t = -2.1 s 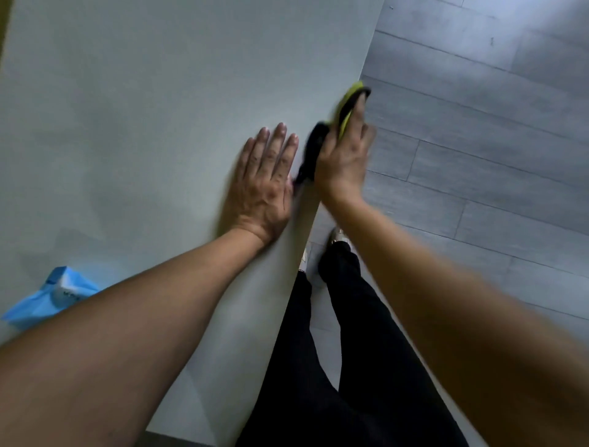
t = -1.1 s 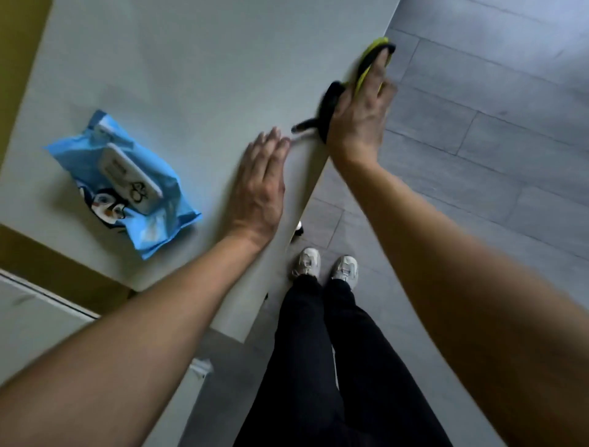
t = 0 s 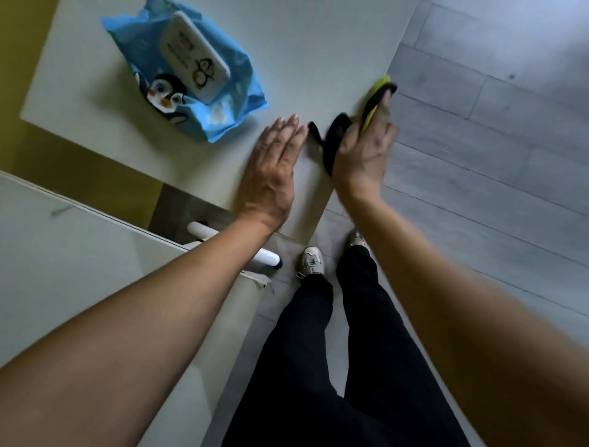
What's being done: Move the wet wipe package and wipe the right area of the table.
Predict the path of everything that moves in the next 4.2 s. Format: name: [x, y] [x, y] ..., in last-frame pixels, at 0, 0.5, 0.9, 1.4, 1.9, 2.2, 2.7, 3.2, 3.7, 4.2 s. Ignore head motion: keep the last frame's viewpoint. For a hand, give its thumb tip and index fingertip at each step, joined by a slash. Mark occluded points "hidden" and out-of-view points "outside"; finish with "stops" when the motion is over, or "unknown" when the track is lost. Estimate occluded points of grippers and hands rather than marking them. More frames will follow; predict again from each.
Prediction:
yellow and black cleaning cloth: [364, 115] [332, 222] [412, 120] [354, 10] [124, 74] [130, 124] [171, 105] [285, 209] [212, 181] [197, 179]
left hand: [278, 158]/[295, 125] [285, 162]/[297, 135] [315, 208]/[296, 164] [352, 179]/[303, 169] [325, 152]/[277, 158] [327, 141]/[281, 163] [304, 137]/[283, 170] [303, 140]/[282, 173] [303, 144]/[280, 175] [301, 145]/[280, 176]
right hand: [356, 124]/[389, 96] [332, 230]/[352, 193] [413, 107]/[418, 83] outside [109, 62]/[85, 58] [122, 117]/[99, 122] [164, 107]/[143, 122] [290, 223]/[292, 256] [211, 196]/[209, 222] [187, 194]/[184, 211]

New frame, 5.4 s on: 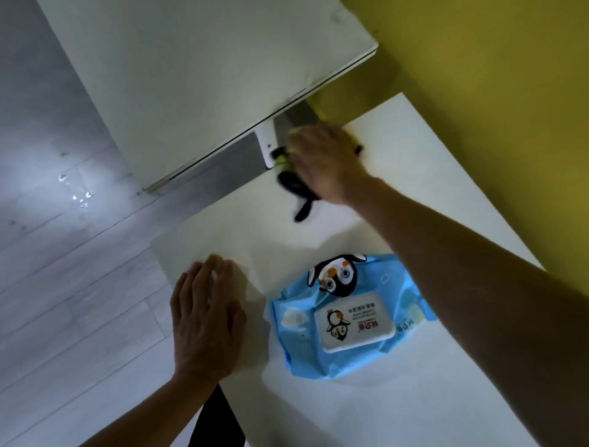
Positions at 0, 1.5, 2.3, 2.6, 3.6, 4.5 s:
yellow and black cleaning cloth: [294, 168] [396, 128] [441, 180] [504, 255] [525, 276] [535, 293]
left hand: [233, 297]/[220, 264] [360, 199]/[374, 171] [364, 206]/[378, 173] [372, 201]/[382, 179] [456, 365]/[513, 302] [498, 422]/[519, 363]
right hand: [294, 158]/[295, 151] [406, 113]/[418, 95] [452, 167]/[463, 150] [524, 246]/[529, 236] [544, 267]/[543, 256] [554, 286]/[560, 265]

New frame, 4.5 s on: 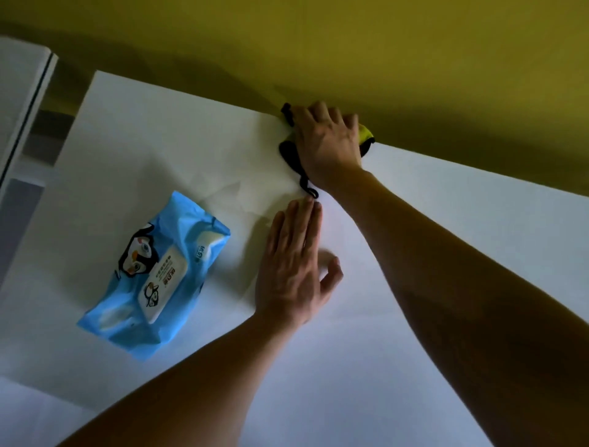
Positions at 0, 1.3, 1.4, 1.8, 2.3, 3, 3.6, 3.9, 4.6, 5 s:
yellow and black cleaning cloth: [300, 143] [403, 171] [355, 160] [472, 187] [388, 168] [447, 182] [451, 185] outside outside [517, 198]
left hand: [331, 257]/[311, 204] [326, 259]/[310, 203] [326, 259]/[310, 203] [330, 259]/[312, 202] [330, 259]/[312, 203] [474, 300]/[468, 254] [470, 302]/[465, 252] [466, 299]/[470, 251] [472, 302]/[470, 251] [466, 300]/[469, 253]
right hand: [296, 128]/[299, 108] [406, 158]/[413, 148] [360, 152]/[367, 135] [484, 172]/[483, 166] [400, 152]/[402, 143] [461, 164]/[457, 152] [460, 173]/[464, 150] outside outside [518, 192]/[531, 184]

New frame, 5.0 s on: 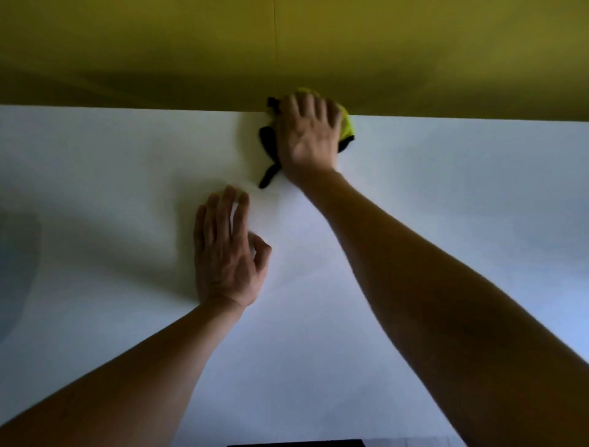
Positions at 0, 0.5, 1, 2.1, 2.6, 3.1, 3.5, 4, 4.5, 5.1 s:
yellow and black cleaning cloth: [280, 134] [400, 135] [335, 138] [482, 136] [510, 139] [469, 136] [578, 134] outside outside outside
left hand: [250, 238]/[236, 195] [249, 235]/[236, 194] [272, 232]/[264, 197] [403, 229]/[403, 192] [406, 232]/[402, 194] [501, 229]/[498, 195] [505, 225]/[506, 190] [505, 227]/[506, 190] [508, 227]/[505, 191] [508, 230]/[510, 196]
right hand: [272, 128]/[290, 117] [410, 115]/[417, 112] [340, 119]/[341, 111] [500, 117]/[491, 117] [526, 122]/[517, 117] [483, 121]/[474, 110] outside outside outside [572, 271]/outside

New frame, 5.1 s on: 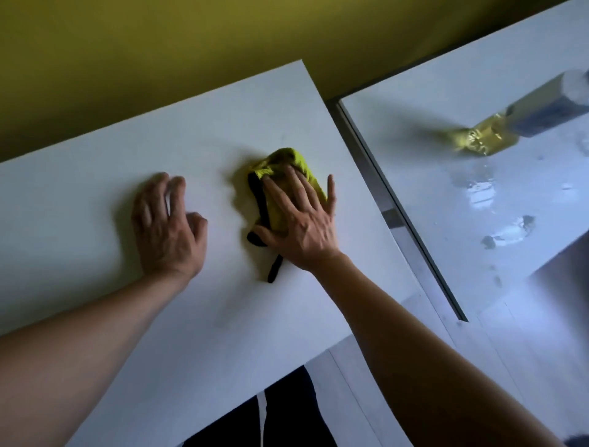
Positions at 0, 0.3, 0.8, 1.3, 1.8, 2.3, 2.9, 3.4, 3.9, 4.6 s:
yellow and black cleaning cloth: [283, 189] [287, 185] [395, 259] [539, 265] [536, 219] [526, 199] [459, 217] [519, 189] [496, 197] [504, 173]
left hand: [189, 214]/[176, 182] [208, 232]/[190, 199] [317, 313]/[297, 285] [459, 351]/[439, 318] [459, 312]/[457, 279] [446, 285]/[451, 253] [441, 276]/[423, 234] [442, 268]/[418, 230] [465, 273]/[418, 235] [449, 270]/[417, 233]
right hand: [259, 224]/[270, 181] [280, 210]/[272, 182] [389, 285]/[386, 253] [545, 286]/[530, 256] [527, 236]/[530, 211] [507, 218]/[510, 190] [445, 240]/[441, 214] [504, 205]/[507, 178] [488, 217]/[488, 188] [493, 187]/[492, 160]

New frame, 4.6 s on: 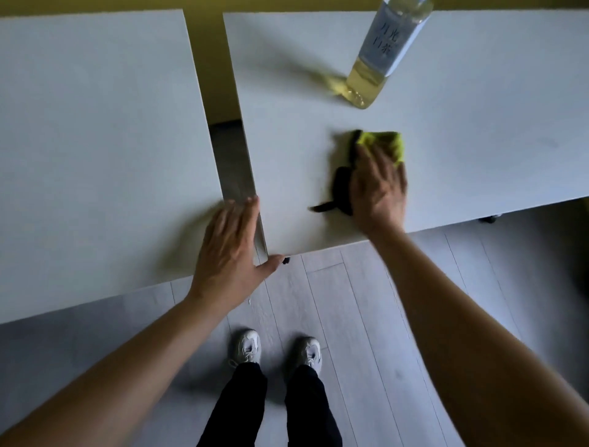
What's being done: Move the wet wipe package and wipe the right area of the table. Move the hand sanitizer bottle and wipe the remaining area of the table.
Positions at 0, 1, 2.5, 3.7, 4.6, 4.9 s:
yellow and black cleaning cloth: [373, 161] [396, 155] [352, 108] [380, 51] [259, 11] [302, 11]
clear bottle with blue cap and yellow liquid: [386, 46] [468, 32] [471, 67] stops
left hand: [279, 252]/[251, 202] [450, 67]/[416, 47] [285, 239]/[285, 229] [288, 168]/[279, 136] [289, 171]/[279, 136] [291, 172]/[280, 140]
right hand: [357, 173]/[365, 147] [373, 169]/[389, 141] [335, 127]/[343, 99] [366, 59]/[375, 41] [248, 21]/outside [291, 27]/outside

